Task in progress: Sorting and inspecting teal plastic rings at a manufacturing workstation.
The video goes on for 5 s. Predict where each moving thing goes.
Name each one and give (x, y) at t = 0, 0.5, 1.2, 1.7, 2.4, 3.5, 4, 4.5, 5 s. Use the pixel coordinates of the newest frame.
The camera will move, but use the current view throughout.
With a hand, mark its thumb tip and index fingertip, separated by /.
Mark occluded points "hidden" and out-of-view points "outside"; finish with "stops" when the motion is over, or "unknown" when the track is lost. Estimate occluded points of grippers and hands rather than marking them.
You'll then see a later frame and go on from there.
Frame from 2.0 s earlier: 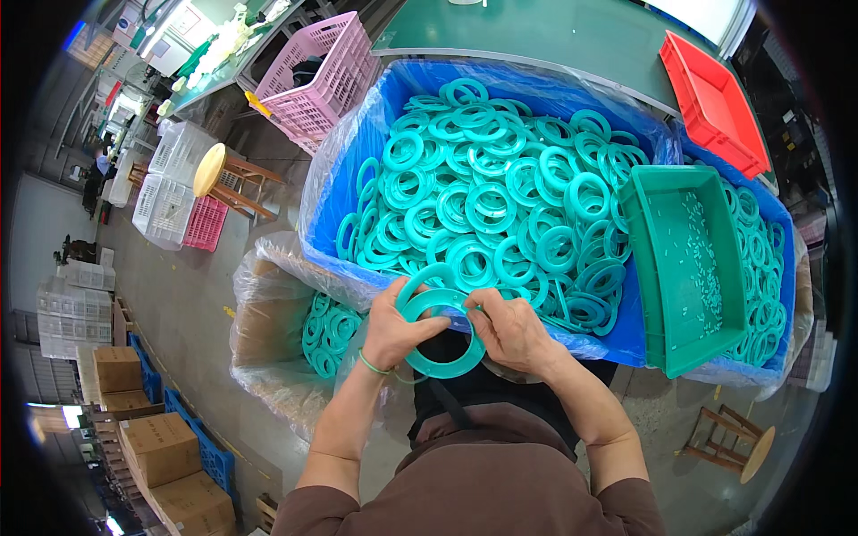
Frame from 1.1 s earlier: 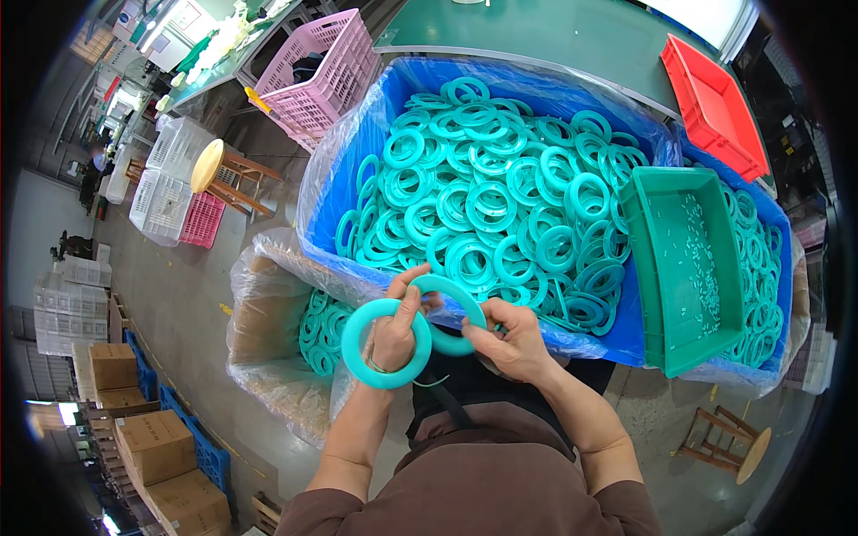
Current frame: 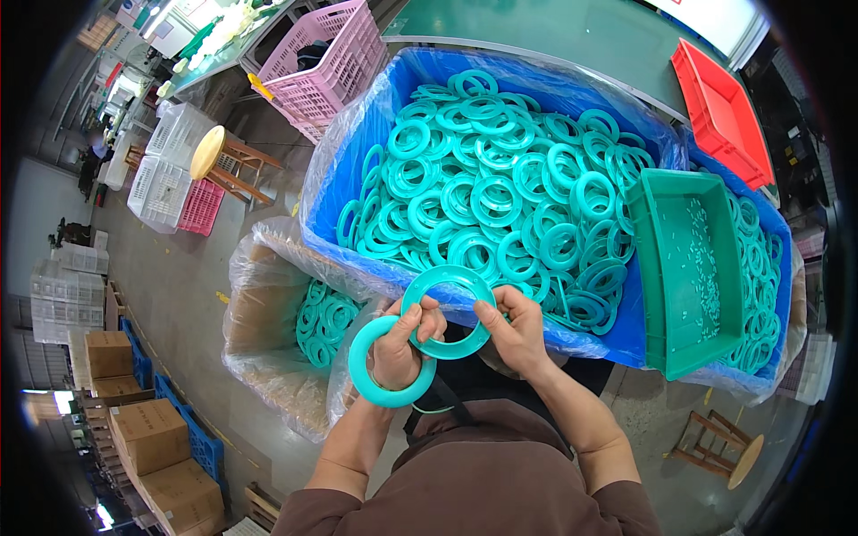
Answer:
pair of teal plastic rings: (420, 336) (367, 354) (309, 354) hidden hidden hidden hidden hidden hidden
bunch of teal plastic rings: hidden hidden hidden hidden (482, 278) (466, 224) (471, 200) (470, 294) (480, 328)
left hand: (414, 306)/(436, 307) (356, 329)/(372, 328) (298, 344)/(292, 345) (303, 321)/(291, 311) (449, 267)/(465, 270) (464, 213)/(462, 208) (475, 187)/(468, 187) (458, 282)/(468, 270) (473, 312)/(482, 303)
right hand: (475, 308)/(476, 313) (470, 334)/(460, 324) (637, 234)/(636, 219) (510, 199)/(505, 186) (521, 259)/(506, 253) (546, 264)/(537, 253) (561, 271)/(551, 271) (529, 245)/(513, 256) (521, 280)/(520, 291)

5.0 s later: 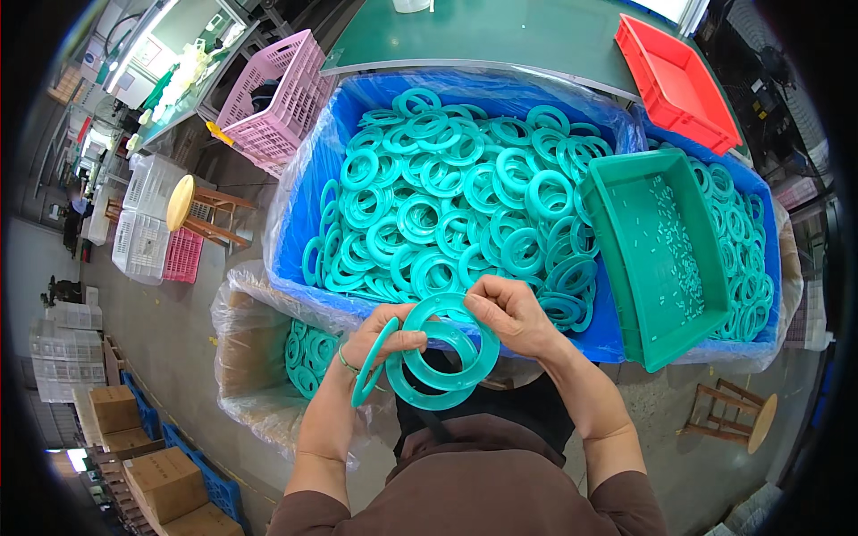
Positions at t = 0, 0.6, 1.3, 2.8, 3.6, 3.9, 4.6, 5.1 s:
bunch of teal plastic rings: (434, 351) (433, 352) (421, 311) (416, 372) hidden hidden hidden hidden
bunch of teal plastic rings: hidden hidden hidden hidden hidden hidden (486, 314) (436, 316)
left hand: (424, 338)/(436, 326) (430, 335)/(436, 319) (399, 299)/(400, 289) (406, 351)/(407, 339) (278, 379)/(261, 383) (296, 314)/(288, 303) (461, 303)/(468, 293) (436, 334)/(423, 325)
right hand: (467, 300)/(472, 309) (467, 333)/(475, 322) (479, 294)/(466, 299) (443, 356)/(439, 339) (552, 297)/(556, 286) (548, 290)/(549, 285) (512, 281)/(504, 267) (469, 312)/(466, 322)

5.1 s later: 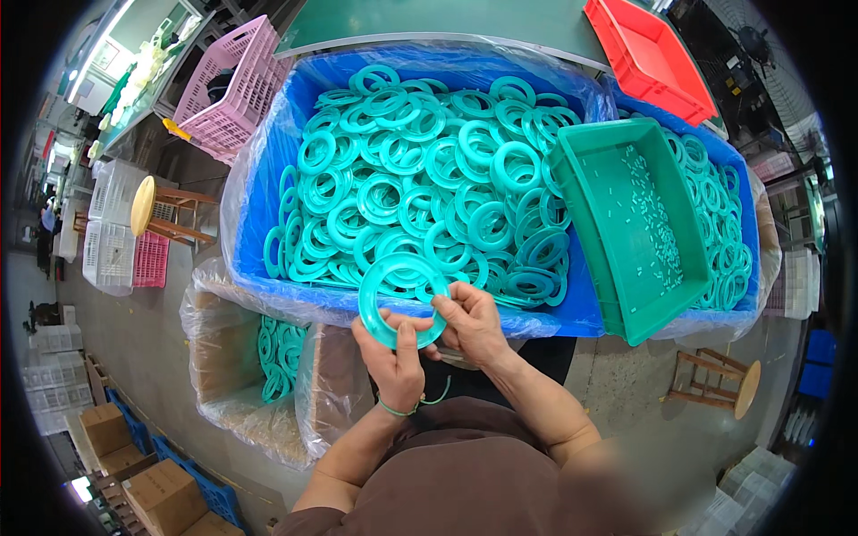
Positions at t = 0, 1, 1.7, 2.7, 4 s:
bunch of teal plastic rings: (404, 301) (351, 308) (405, 300) (372, 332) (496, 231)
left hand: (405, 321)/(390, 311) (334, 313)/(336, 308) (379, 291)/(377, 288) (343, 331)/(343, 329) (534, 238)/(513, 212)
right hand: (438, 295)/(436, 305) (465, 303)/(458, 288) (458, 298)/(461, 266) (410, 334)/(422, 321) (530, 283)/(529, 285)

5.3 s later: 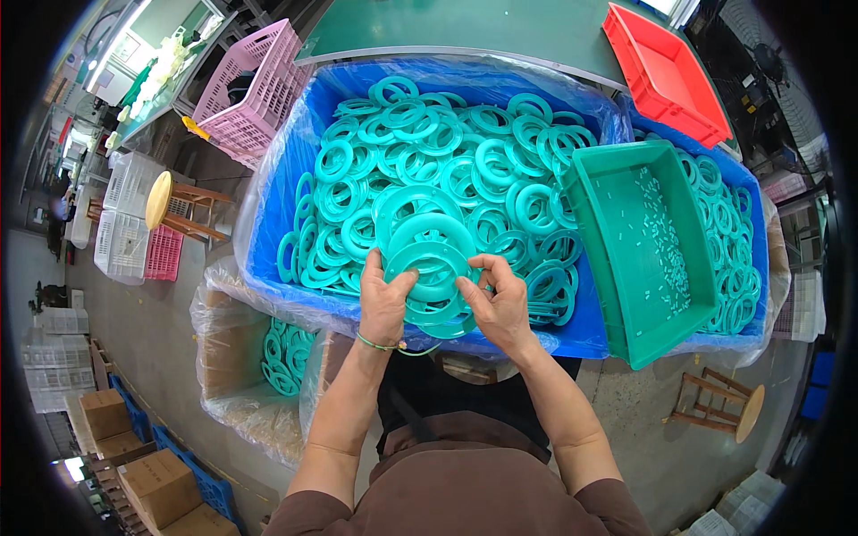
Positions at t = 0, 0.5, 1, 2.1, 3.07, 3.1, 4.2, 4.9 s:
bunch of teal plastic rings: (429, 263) (438, 287) (427, 280) (410, 280) (346, 297) (340, 300) (384, 283) (385, 292)
left hand: (418, 270)/(405, 238) (421, 291)/(419, 265) (404, 277)/(403, 254) (390, 277)/(387, 261) (337, 304)/(331, 296) (338, 305)/(330, 297) (351, 273)/(367, 274) (364, 297)/(358, 278)
right hand: (457, 285)/(473, 266) (468, 303)/(484, 287) (464, 283)/(459, 295) (499, 273)/(487, 264) (365, 288)/(370, 300) (353, 291)/(358, 303) (455, 284)/(463, 277) (453, 289)/(449, 283)

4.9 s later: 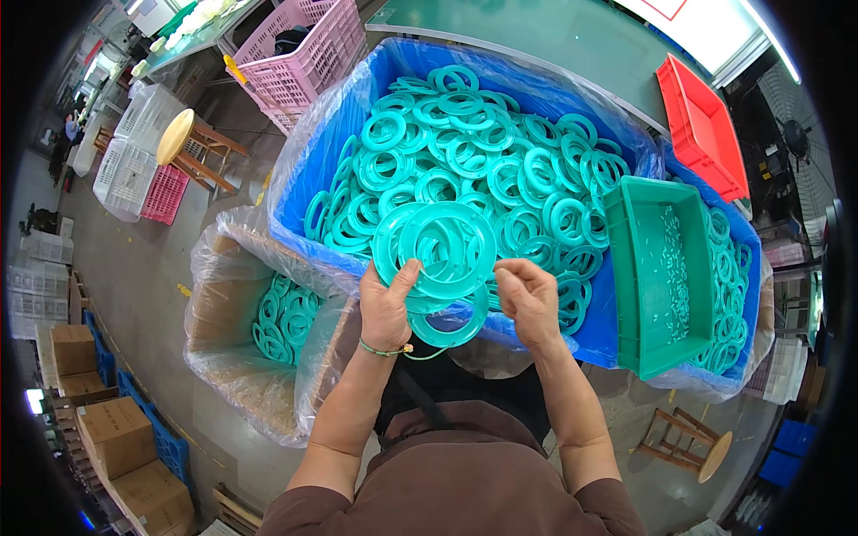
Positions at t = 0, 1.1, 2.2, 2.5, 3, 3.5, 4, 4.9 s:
bunch of teal plastic rings: (436, 264) (452, 310) (450, 306) (441, 287) (413, 245) (399, 255) (452, 247) (465, 296)
left hand: (415, 265)/(410, 245) (440, 311)/(437, 280) (438, 301)/(440, 277) (421, 281)/(418, 262) (393, 255)/(390, 248) (370, 252)/(368, 243) (412, 253)/(413, 249) (453, 295)/(453, 278)
right hand: (505, 273)/(500, 268) (507, 266)/(494, 277) (494, 286)/(499, 275) (518, 266)/(506, 252) (451, 222)/(442, 227) (472, 271)/(475, 266) (535, 256)/(530, 268) (512, 277)/(513, 289)

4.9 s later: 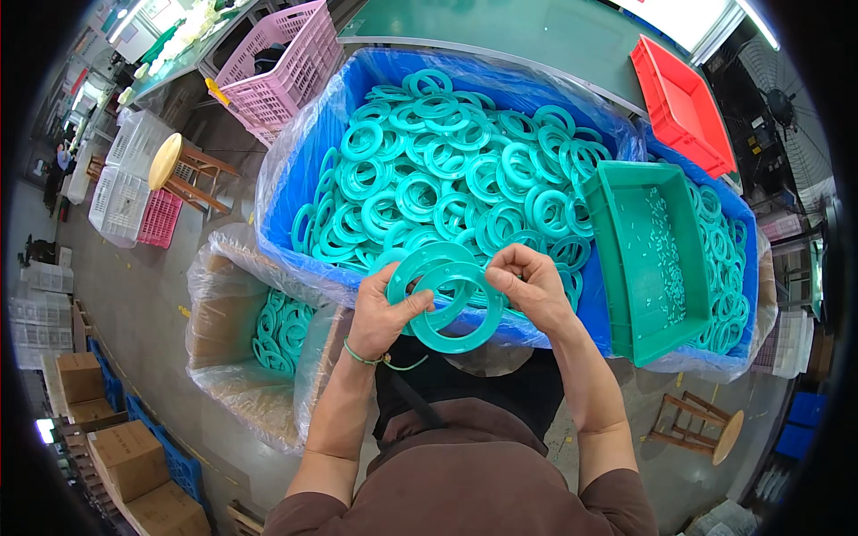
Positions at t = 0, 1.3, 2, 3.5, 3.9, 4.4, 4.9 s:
bunch of teal plastic rings: (444, 295) (458, 301) (448, 282) (431, 312) (432, 311) (435, 316) (443, 355)
left hand: (431, 295)/(430, 278) (450, 288)/(445, 281) (434, 270)/(429, 262) (411, 294)/(406, 286) (417, 286)/(411, 280) (412, 289)/(407, 281) (442, 324)/(445, 311)
right hand: (489, 273)/(492, 284) (504, 293)/(505, 284) (529, 279)/(531, 269) (468, 275)/(455, 280) (461, 304)/(465, 291) (490, 266)/(481, 261) (457, 312)/(462, 314)

